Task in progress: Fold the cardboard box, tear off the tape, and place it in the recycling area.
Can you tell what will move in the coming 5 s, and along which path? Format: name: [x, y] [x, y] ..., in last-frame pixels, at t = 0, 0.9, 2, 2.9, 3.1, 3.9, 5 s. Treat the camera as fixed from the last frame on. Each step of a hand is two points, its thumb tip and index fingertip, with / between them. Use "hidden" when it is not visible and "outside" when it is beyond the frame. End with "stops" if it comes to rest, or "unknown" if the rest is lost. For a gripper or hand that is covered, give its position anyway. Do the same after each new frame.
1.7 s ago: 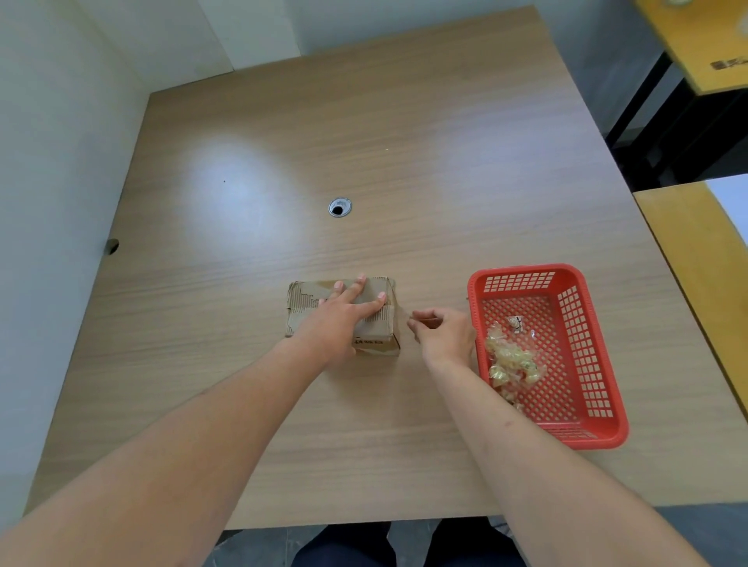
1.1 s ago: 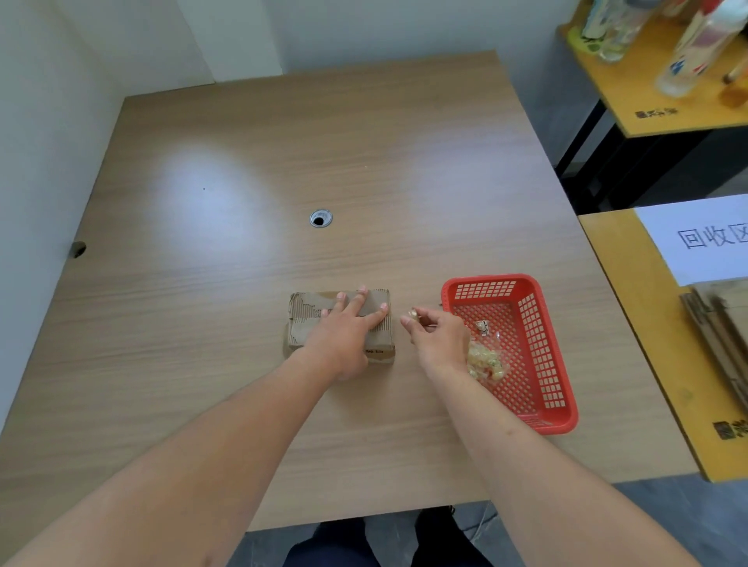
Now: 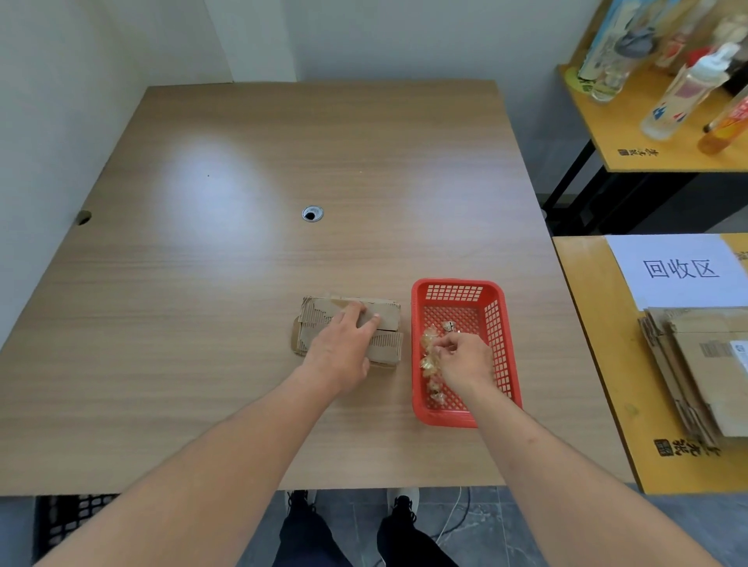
small brown cardboard box: [348, 331] [351, 326] [346, 328] [335, 317] [335, 319] [320, 321] [317, 331]
crumpled piece of clear tape: [437, 346] [443, 325] hidden hidden hidden hidden hidden
left hand: [367, 355]/[376, 308] [371, 353]/[377, 305] [315, 351]/[298, 334] [301, 350]/[285, 341] [283, 333]/[274, 324] [282, 325]/[264, 320] [303, 346]/[303, 318]
right hand: [441, 346]/[434, 346] [447, 328]/[440, 330] [385, 320]/[386, 345] [362, 321]/[382, 284] [371, 307]/[399, 279] [346, 301]/[388, 287] [313, 347]/[328, 314]

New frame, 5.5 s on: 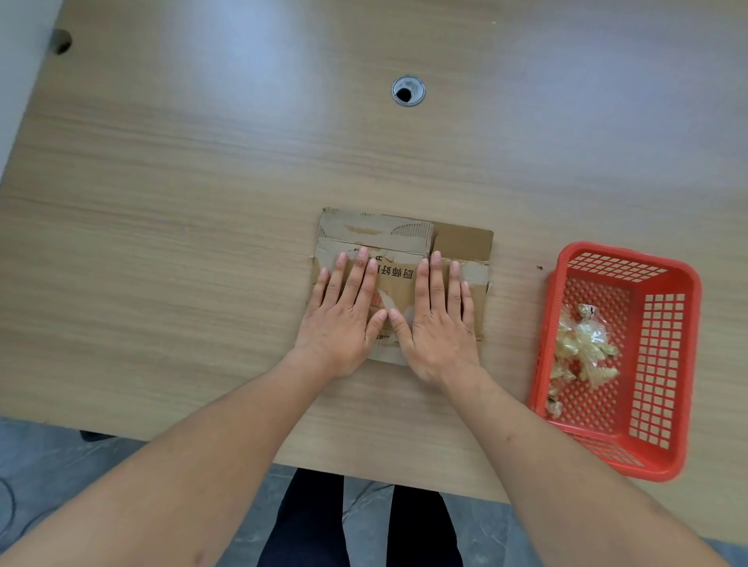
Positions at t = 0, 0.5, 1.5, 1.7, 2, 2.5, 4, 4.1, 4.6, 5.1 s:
small brown cardboard box: [403, 289] [400, 293] [400, 271] [437, 279] [616, 368] outside outside outside outside outside
left hand: [381, 307]/[365, 261] [357, 322]/[339, 275] [334, 285]/[314, 191] [354, 290]/[336, 167] [476, 360]/[493, 190] outside outside outside outside outside
right hand: [395, 308]/[430, 264] [410, 320]/[454, 277] [417, 315]/[509, 254] [456, 352]/[592, 279] [614, 454]/outside outside outside outside outside outside

